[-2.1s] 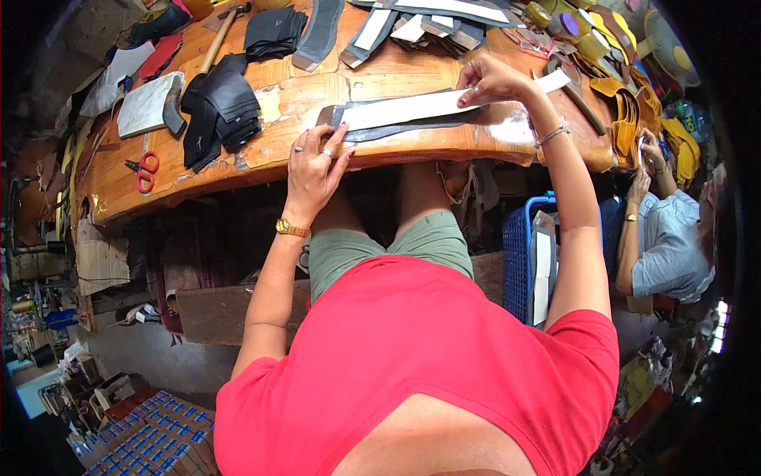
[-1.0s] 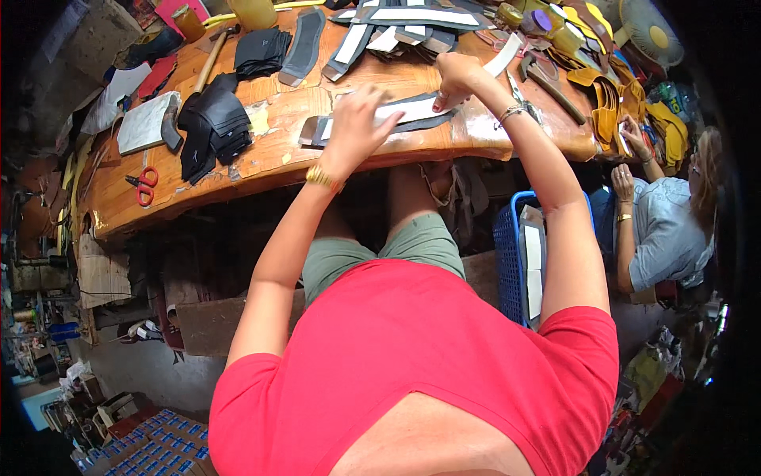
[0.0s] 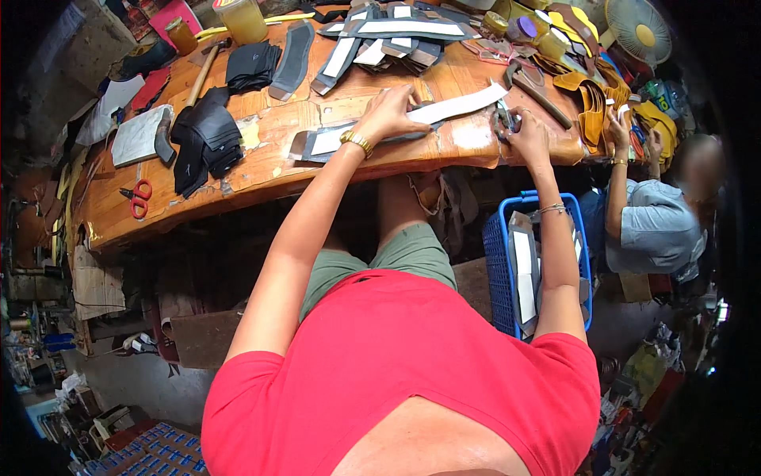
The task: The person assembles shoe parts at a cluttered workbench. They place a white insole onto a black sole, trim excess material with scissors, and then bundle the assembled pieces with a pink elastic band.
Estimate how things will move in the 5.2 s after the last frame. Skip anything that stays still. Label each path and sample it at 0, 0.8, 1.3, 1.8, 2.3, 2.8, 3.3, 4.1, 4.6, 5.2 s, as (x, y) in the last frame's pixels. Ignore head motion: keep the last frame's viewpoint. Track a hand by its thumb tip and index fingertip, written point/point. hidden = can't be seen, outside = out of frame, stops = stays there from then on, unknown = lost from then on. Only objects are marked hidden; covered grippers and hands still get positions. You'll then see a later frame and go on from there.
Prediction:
white insole strip: (430, 113) (443, 109) (444, 111) (454, 106) (428, 39) (417, 163) (454, 104) (482, 98) (478, 99) (465, 100)
black leather piece with brown tips: (375, 138) (375, 138) (375, 138) (375, 138) (375, 138) (375, 138) (366, 132) (380, 3) (400, 35) (400, 35)
black leather piece with brown tips: (293, 59) (293, 59) (293, 59) (293, 59) (293, 59) (293, 59) (293, 59) (293, 59) (297, 41) (298, 37)
dark-handled metal scissors: (503, 117) (488, 171) (463, 154) (454, 154) (503, 130) (510, 119) stops
left hand: (428, 127)/(414, 106) (443, 100)/(442, 103) (444, 102)/(443, 104) (443, 103)/(443, 105) (400, 61)/(402, 60) (385, 165)/(388, 163) (373, 174)/(359, 118) (350, 26)/(366, 6) (305, 55)/(291, 51) (306, 51)/(299, 54)
right hand: (502, 125)/(513, 117) (498, 192)/(505, 180) (470, 172)/(481, 157) (465, 173)/(476, 165) (508, 145)/(513, 140) (423, 166)/(424, 118) (453, 109)/(459, 100) (457, 115)/(471, 93) (455, 116)/(465, 103) (465, 105)/(464, 99)

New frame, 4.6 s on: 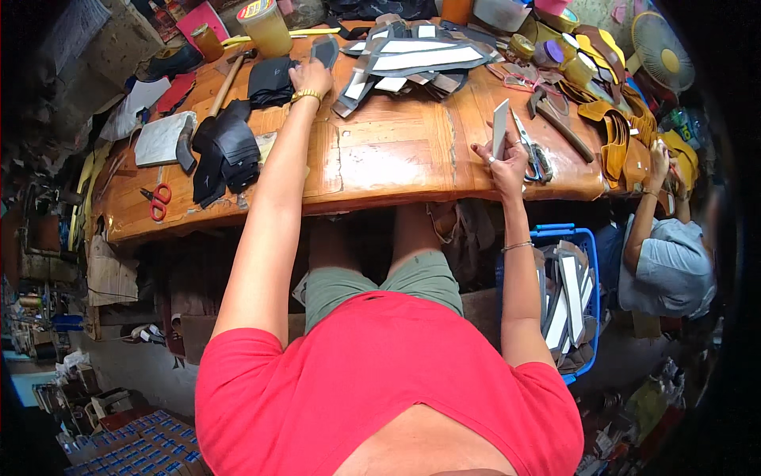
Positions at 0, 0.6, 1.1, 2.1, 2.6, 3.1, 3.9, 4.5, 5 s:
white insole strip: (499, 129) (486, 128) (486, 131) (402, 144) (386, 152) (385, 148) (363, 167) (373, 159) (378, 156)
black leather piece with brown tips: (322, 56) (322, 52) (335, 71) (396, 175) stops
dark-handled metal scissors: (531, 155) (531, 155) (531, 155) (531, 155) (531, 155) (531, 155) (529, 143) (473, 212) (428, 246)
left hand: (330, 71)/(316, 65) (331, 67)/(324, 70) (277, 21)/(273, 19) (353, 158)/(354, 143) (332, 156)/(331, 135) (323, 144)/(315, 120) (375, 172)/(363, 135) (382, 170)/(356, 109) (389, 168)/(358, 107)
right hand: (475, 145)/(486, 131) (486, 134)/(485, 127) (487, 134)/(485, 128) (442, 139)/(452, 130) (439, 155)/(446, 148) (444, 156)/(450, 144) (531, 157)/(540, 149) (450, 238)/(458, 225) (410, 270)/(418, 251)

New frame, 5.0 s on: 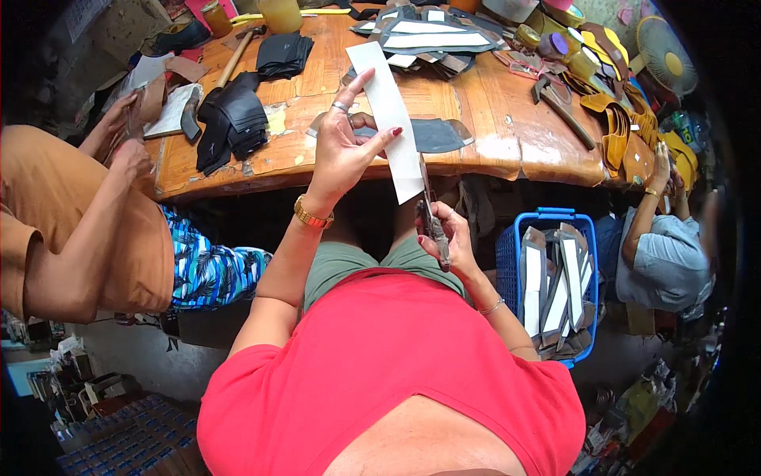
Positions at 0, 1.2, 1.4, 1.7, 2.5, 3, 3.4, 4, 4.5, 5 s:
white insole strip: (389, 121) (385, 124) (385, 125) (390, 136) (379, 137) (366, 136) (400, 163) (397, 166) (409, 176) (420, 185)
left hand: (400, 133)/(372, 75) (391, 141)/(359, 79) (390, 141)/(362, 83) (398, 152)/(370, 91) (378, 141)/(359, 95) (361, 132)/(337, 89) (398, 161)/(371, 102) (398, 166)/(370, 108) (410, 179)/(383, 118) (420, 188)/(399, 125)
right hand: (415, 240)/(423, 222) (417, 235)/(428, 230) (416, 236)/(427, 232) (411, 223)/(421, 217) (417, 241)/(422, 228) (424, 248)/(421, 229) (411, 216)/(415, 195) (411, 222)/(414, 210) (413, 206)/(412, 193) (419, 215)/(421, 206)

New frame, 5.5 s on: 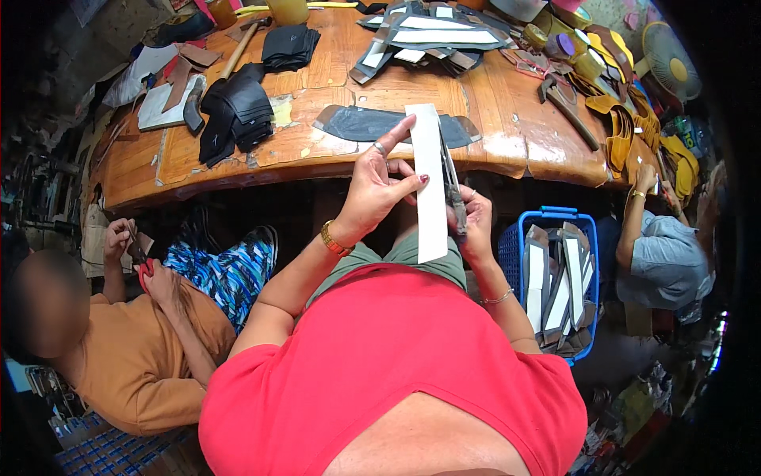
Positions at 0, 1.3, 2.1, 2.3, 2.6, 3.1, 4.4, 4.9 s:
white insole strip: (429, 182) (398, 102) (395, 121) (395, 121) (396, 122) (396, 122) (390, 122) (411, 125)
dark-handled metal scissors: (454, 190) (521, 114) stops
left hand: (429, 180)/(414, 120) (341, 103)/(339, 96) (347, 123)/(337, 101) (347, 124)/(337, 101) (348, 125)/(338, 103) (349, 123)/(338, 106) (349, 128)/(349, 120) (371, 145)/(359, 108)
right hand: (435, 205)/(437, 199) (467, 110)/(462, 110) (452, 127)/(459, 102) (451, 128)/(458, 102) (451, 128)/(459, 103) (452, 128)/(458, 107) (412, 166)/(429, 119) (432, 163)/(451, 122)

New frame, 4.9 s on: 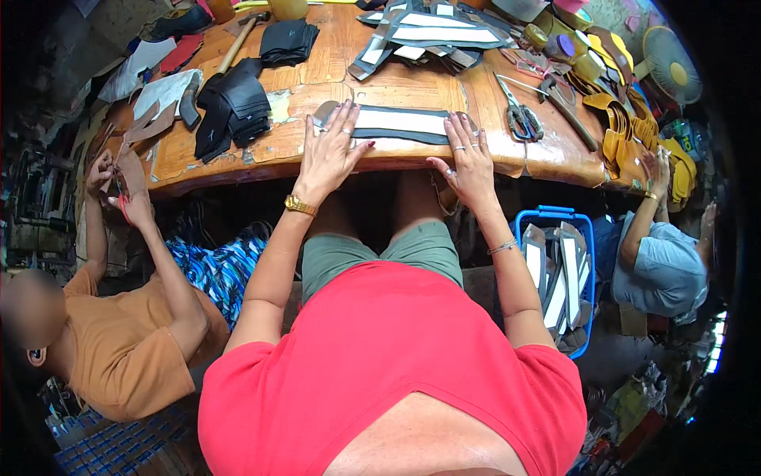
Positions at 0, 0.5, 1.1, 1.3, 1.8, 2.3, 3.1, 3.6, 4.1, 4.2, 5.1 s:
thin white trimming strip: (522, 84) (522, 84) (516, 76) (532, 94) (520, 66) (544, 60) (492, 195) (509, 191) (482, 264) hidden hidden
left hand: (369, 143)/(357, 105) (386, 152)/(368, 102) (395, 167)/(400, 112) stops
right hand: (430, 161)/(450, 120) (506, 135)/(513, 130) (527, 75)/(528, 73) (535, 77)/(538, 73) (530, 55)/(528, 48) (553, 39)/(551, 29) (493, 199)/(498, 180) (512, 210)/(554, 174) (528, 234)/(547, 210) (528, 239)/(544, 215) (559, 240)/(566, 224)

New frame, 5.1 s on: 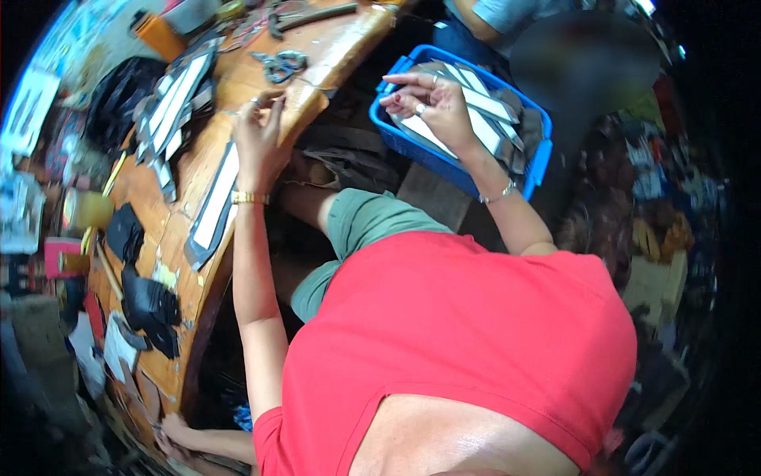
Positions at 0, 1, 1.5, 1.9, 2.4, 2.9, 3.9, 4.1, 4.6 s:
left hand: (282, 98)/(280, 95) (298, 122)/(288, 76) (299, 117)/(289, 74) (296, 117)/(287, 73) (281, 129)/(280, 75) (283, 128)/(283, 77) unknown
right hand: (398, 96)/(386, 80) (457, 160)/(462, 136) (454, 163)/(460, 133) (461, 169)/(463, 139) (610, 304)/(620, 304) (600, 381)/(601, 388) (570, 425)/(569, 434) (570, 432)/(569, 444) (564, 429)/(556, 438)

